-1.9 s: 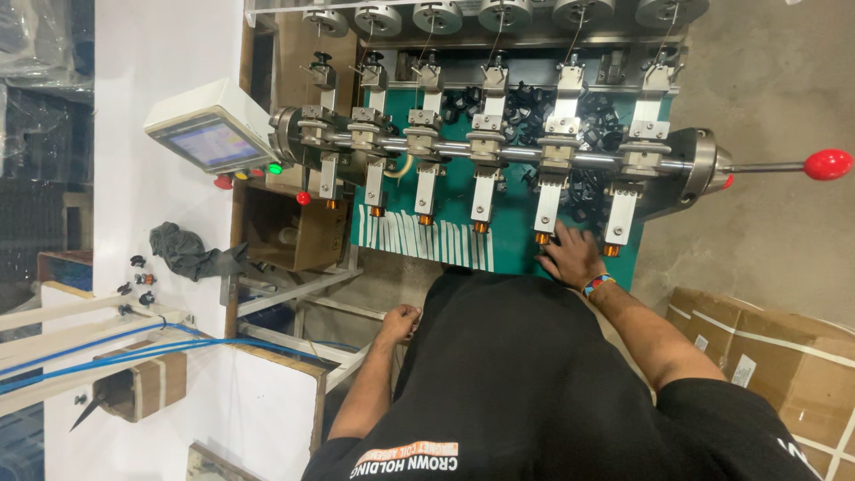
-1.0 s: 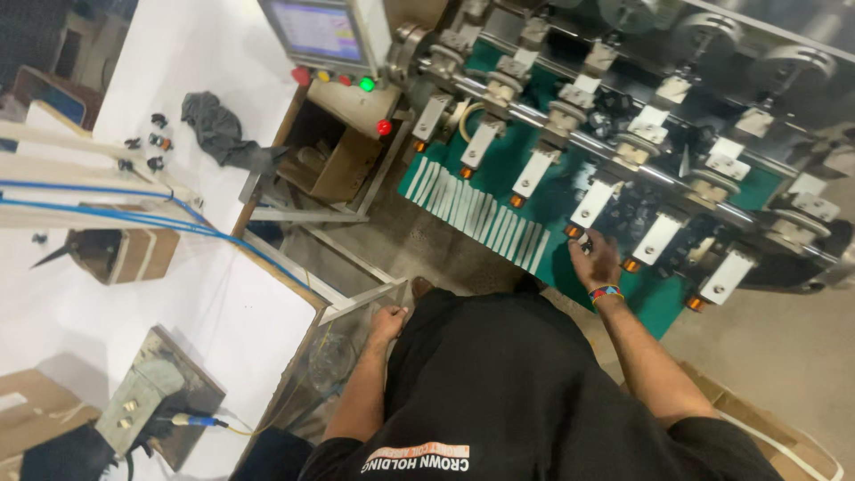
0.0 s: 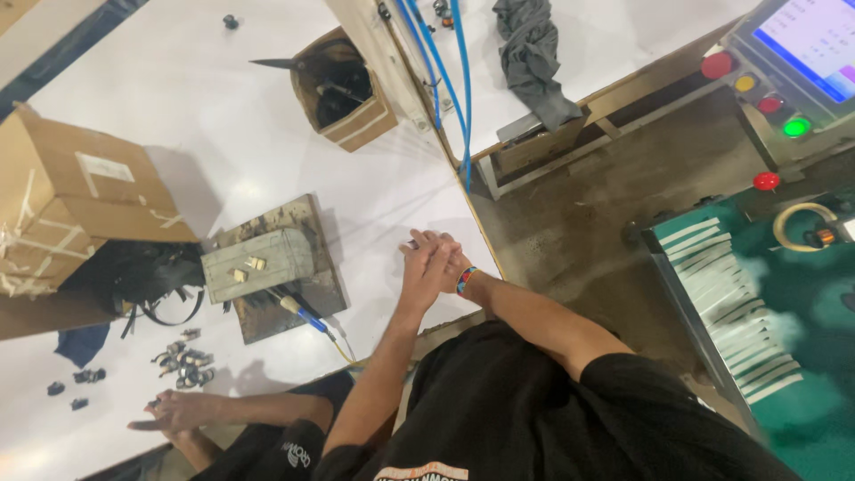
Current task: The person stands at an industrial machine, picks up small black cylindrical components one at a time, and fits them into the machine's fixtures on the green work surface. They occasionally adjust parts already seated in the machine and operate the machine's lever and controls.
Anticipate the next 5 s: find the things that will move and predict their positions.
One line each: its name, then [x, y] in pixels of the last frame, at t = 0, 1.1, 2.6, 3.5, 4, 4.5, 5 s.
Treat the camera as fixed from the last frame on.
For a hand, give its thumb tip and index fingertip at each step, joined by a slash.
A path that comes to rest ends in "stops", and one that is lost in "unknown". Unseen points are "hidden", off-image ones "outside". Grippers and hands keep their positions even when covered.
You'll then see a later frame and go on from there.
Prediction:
dark grey cloth rag: [532, 60] [637, 267] outside [758, 438] [765, 412] [790, 458] [805, 390]
left hand: [446, 232]/[455, 232] [632, 275]/[657, 242] [722, 391]/[717, 383] [605, 317]/[596, 304] [599, 324]/[588, 314] [554, 307]/[542, 315] [585, 311]/[572, 309]
right hand: [414, 270]/[400, 246] [665, 267]/[684, 242] outside [738, 433]/[759, 412] [760, 408]/[770, 383] [779, 450]/[804, 442] [818, 385]/[845, 372]

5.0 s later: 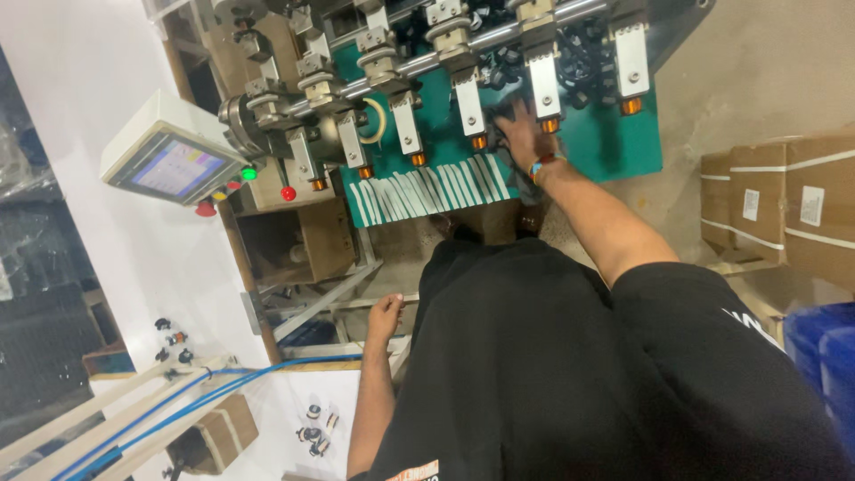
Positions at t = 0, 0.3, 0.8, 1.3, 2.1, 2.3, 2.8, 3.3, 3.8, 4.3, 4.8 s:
dark grey cloth rag: [512, 131] [582, 165] [463, 221] [225, 297] stops
roll of cream masking tape: [367, 120] [367, 120] [367, 120] [367, 120] [367, 148] [367, 155] [441, 210] [436, 196] [533, 211] [572, 235] [565, 244]
left hand: [407, 299]/[410, 302] [414, 297]/[419, 303] [432, 248]/[417, 223] [247, 294]/[201, 306] [379, 243]/[378, 233] [389, 222]/[382, 204] [437, 205]/[443, 190] [434, 181]/[437, 166] [529, 219]/[525, 186] [555, 170]/[548, 162] [561, 155]/[560, 140]
right hand: [497, 133]/[484, 112] [573, 186]/[562, 154] [465, 188]/[477, 165] [511, 212]/[519, 199] [367, 124]/[356, 115] [379, 159]/[375, 152] [477, 209]/[474, 200] [498, 210]/[497, 203] [529, 226]/[533, 224] [569, 212]/[560, 230] [542, 219]/[549, 225]

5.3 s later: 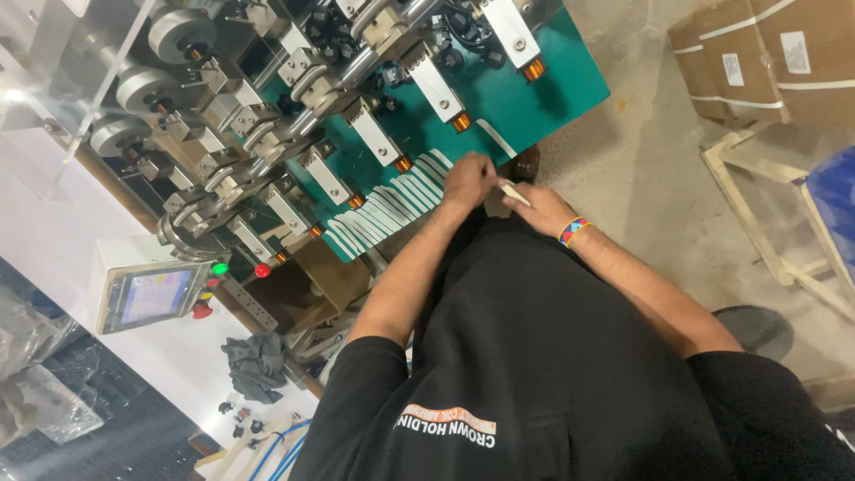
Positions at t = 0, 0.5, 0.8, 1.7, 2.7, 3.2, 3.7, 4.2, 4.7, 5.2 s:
roll of cream masking tape: [516, 195] [524, 195] [508, 204] [498, 200] [509, 194] [509, 186] [508, 203] [499, 207] [507, 191] [490, 215]
left hand: [508, 163]/[492, 156] [486, 137]/[472, 118] [510, 177]/[491, 166] [507, 182]/[491, 170] [474, 149]/[455, 129] [466, 141]/[451, 135] [493, 172]/[470, 146] [466, 153]/[456, 142] [464, 140]/[449, 121] [491, 192]/[476, 177]
right hand: [495, 194]/[501, 190] [490, 159]/[506, 179] [486, 207]/[495, 198] [475, 206]/[481, 190] [486, 169]/[489, 190] [480, 160]/[485, 182] [492, 216]/[496, 192] [490, 179]/[489, 197] [482, 168]/[502, 179] [473, 216]/[477, 189]

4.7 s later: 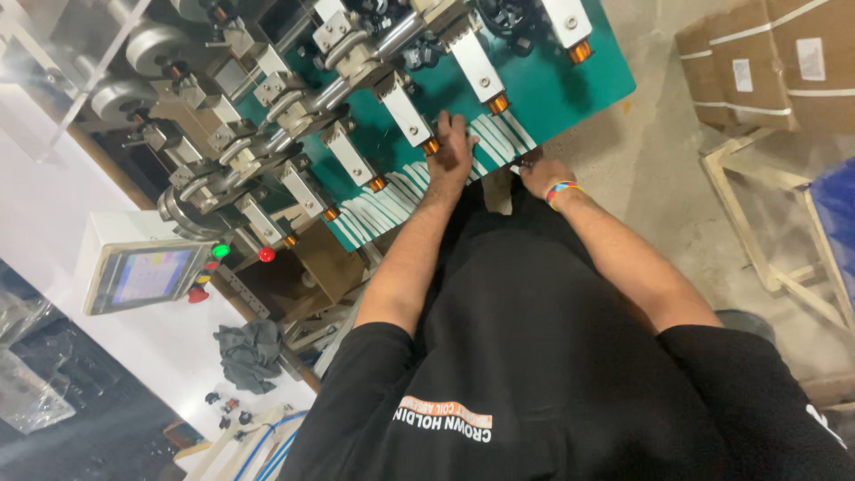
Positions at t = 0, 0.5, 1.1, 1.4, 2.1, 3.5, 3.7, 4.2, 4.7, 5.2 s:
roll of cream masking tape: [533, 179] [514, 199] [517, 187] [522, 188] [591, 172] hidden hidden [287, 123] stops
black-handled scissors: hidden hidden hidden hidden hidden hidden [527, 170] outside outside outside
left hand: [483, 128]/[469, 107] [507, 182]/[492, 167] [463, 125]/[460, 119] [474, 126]/[471, 105] [466, 223]/[462, 222] [408, 242]/[411, 242] [397, 246]/[397, 247] [381, 68]/[393, 51] outside outside
right hand: [499, 158]/[516, 171] [490, 205]/[494, 178] [489, 159]/[490, 177] [494, 167]/[512, 182] [564, 182]/[581, 179] [483, 69]/[491, 29] [528, 182]/[525, 153] outside outside outside

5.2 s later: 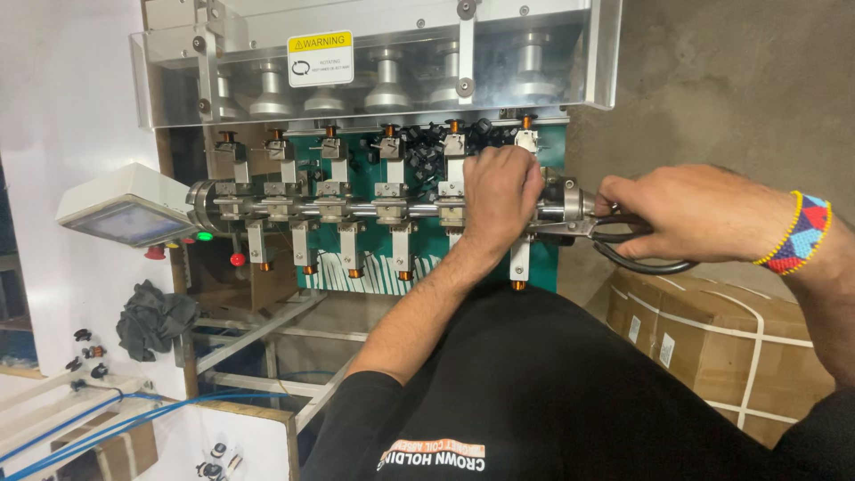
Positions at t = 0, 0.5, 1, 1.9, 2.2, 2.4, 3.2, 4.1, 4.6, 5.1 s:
black-handled scissors: [604, 232] [563, 209] [511, 229] [431, 204] [455, 245] [455, 252] [365, 234] [310, 207] [326, 264] [266, 203]
left hand: [533, 158]/[528, 158] [479, 149]/[469, 154] [450, 146]/[446, 143] [399, 165]/[394, 165] [396, 161]/[388, 155] [409, 168]/[404, 165] [333, 155]/[325, 152] [280, 157]/[277, 159] [294, 172]/[294, 167] [252, 170]/[246, 171]
right hand: [620, 251]/[607, 208] [563, 238]/[571, 185] [521, 248]/[514, 210] [438, 220]/[438, 177] [460, 262]/[452, 223] [463, 275]/[455, 234] [376, 253]/[368, 216] [320, 227]/[318, 192] [329, 279]/[330, 243] [274, 228]/[276, 184]

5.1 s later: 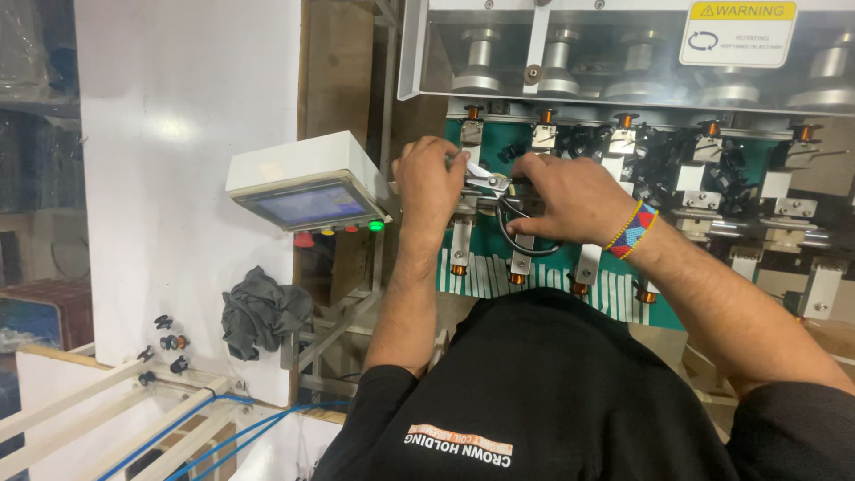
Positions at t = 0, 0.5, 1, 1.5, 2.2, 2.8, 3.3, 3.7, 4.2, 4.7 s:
black-handled scissors: [508, 196] [515, 196] [517, 207] [657, 350] hidden hidden hidden hidden hidden hidden
left hand: [474, 155]/[462, 155] [461, 145]/[451, 149] [450, 131]/[445, 130] [483, 150]/[478, 152] [598, 159]/[596, 135] [645, 148]/[638, 137] [798, 283]/[851, 272] [792, 297]/[822, 283] [695, 279]/[681, 276] [684, 313]/[677, 315]
right hand: [518, 227]/[524, 175] [526, 219]/[529, 172] [533, 229]/[532, 193] [650, 356]/[648, 344] [687, 249]/[707, 229] [717, 366]/[720, 356] [755, 340]/[754, 326] [739, 353]/[738, 338] [746, 314]/[730, 295] [757, 283]/[725, 290]

